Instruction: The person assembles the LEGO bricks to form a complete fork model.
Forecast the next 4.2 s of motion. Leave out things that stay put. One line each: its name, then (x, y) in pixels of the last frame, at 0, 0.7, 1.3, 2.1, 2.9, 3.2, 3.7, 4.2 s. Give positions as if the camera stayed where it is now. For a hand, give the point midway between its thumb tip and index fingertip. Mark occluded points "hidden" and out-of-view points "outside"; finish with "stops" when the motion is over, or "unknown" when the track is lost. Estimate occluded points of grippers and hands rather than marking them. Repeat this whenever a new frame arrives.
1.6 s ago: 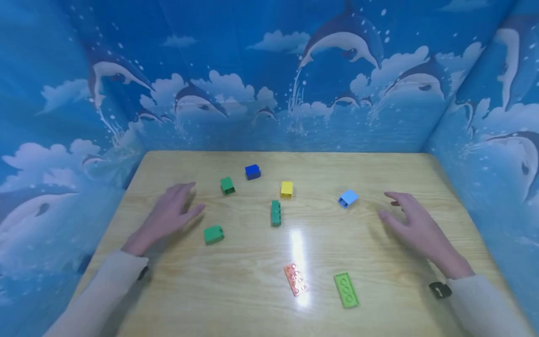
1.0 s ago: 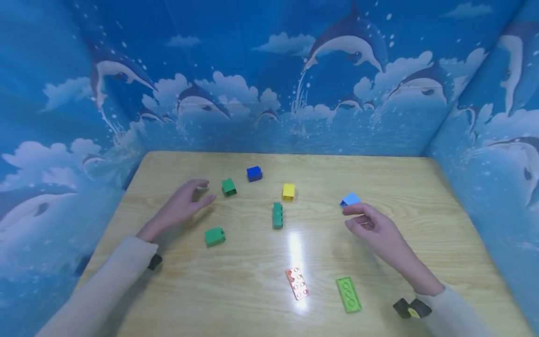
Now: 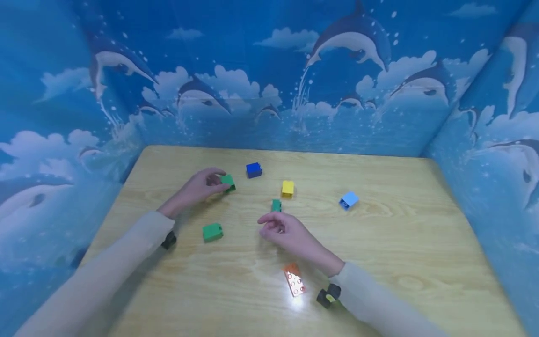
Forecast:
green square brick: (228, 183) (224, 182) (222, 186) (215, 193) (212, 199) stops
green square brick: (212, 232) (212, 232) (213, 232) (222, 223) (228, 194) (220, 191) (214, 191) (212, 190)
left hand: (226, 180) (223, 181) (220, 182) (210, 190) (207, 198) stops
right hand: (258, 227) (224, 230) (214, 232) (223, 224) (225, 195) (218, 191) (213, 190) (211, 187)

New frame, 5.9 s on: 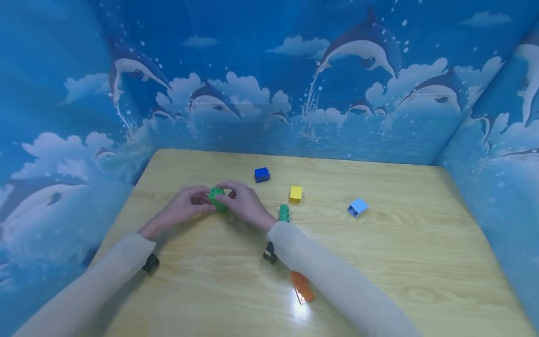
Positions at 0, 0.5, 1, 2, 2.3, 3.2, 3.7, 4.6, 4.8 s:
orange flat plate: (302, 287) (302, 287) (302, 287) (302, 287) (302, 287) (298, 269) (288, 257) stops
lime green flat plate: (361, 299) (361, 299) (361, 299) (361, 299) (361, 299) (353, 284) (346, 263) (326, 258) (324, 259)
left hand: (215, 201) (211, 205) (210, 226) (281, 263) (294, 272) (289, 268) (280, 258) stops
right hand: (213, 193) (231, 187) (269, 198) (345, 266) (352, 276) (341, 283) (340, 263) (327, 261) (326, 262)

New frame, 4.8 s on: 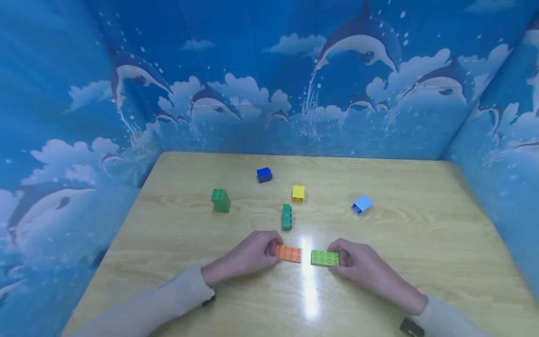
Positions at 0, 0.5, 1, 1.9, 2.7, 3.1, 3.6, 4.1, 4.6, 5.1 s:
lime green flat plate: (325, 258) (317, 253) (316, 251) stops
light blue square brick: (362, 205) (362, 205) (362, 205) (362, 205) (360, 205) (356, 208) (344, 218) (337, 230) (330, 241) (326, 248)
right hand: (329, 262) (322, 255) (320, 253) (362, 212) (364, 202) (358, 203) (347, 213) (340, 228) (333, 241) (328, 250)

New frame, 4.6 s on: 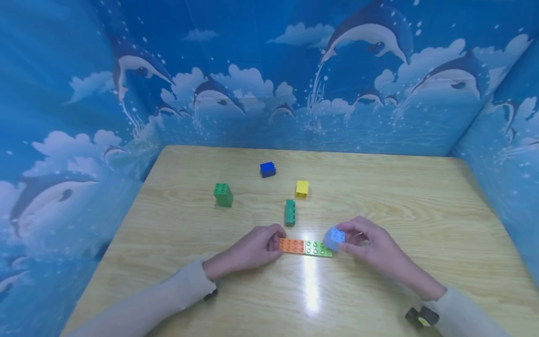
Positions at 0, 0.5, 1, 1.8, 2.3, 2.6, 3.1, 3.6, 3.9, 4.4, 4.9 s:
right hand: (337, 239) (332, 248) (330, 248) (329, 248) (327, 247) (327, 247) (328, 247) (327, 246) (327, 235) (329, 208) (315, 194)

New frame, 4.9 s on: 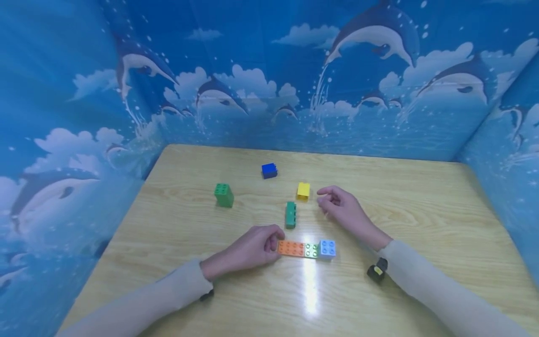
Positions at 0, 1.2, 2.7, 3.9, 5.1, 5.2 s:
yellow square brick: (303, 192) (302, 192) (315, 212) (307, 241) (308, 246) (308, 246)
right hand: (317, 196) (303, 188) (316, 207) (308, 240) (308, 249) (308, 249)

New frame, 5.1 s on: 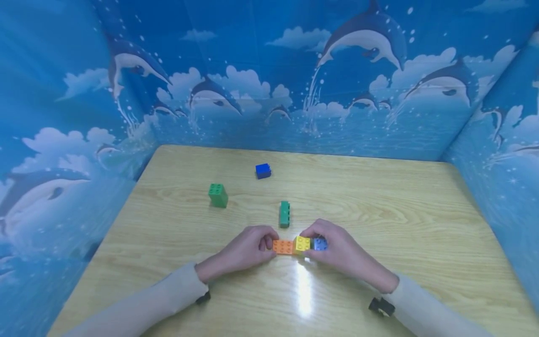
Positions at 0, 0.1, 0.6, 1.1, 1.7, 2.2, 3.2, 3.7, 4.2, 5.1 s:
left hand: (276, 249) (276, 249) (277, 249) (277, 249) (276, 249) (279, 244) (259, 181) (262, 169) (263, 170) (264, 173)

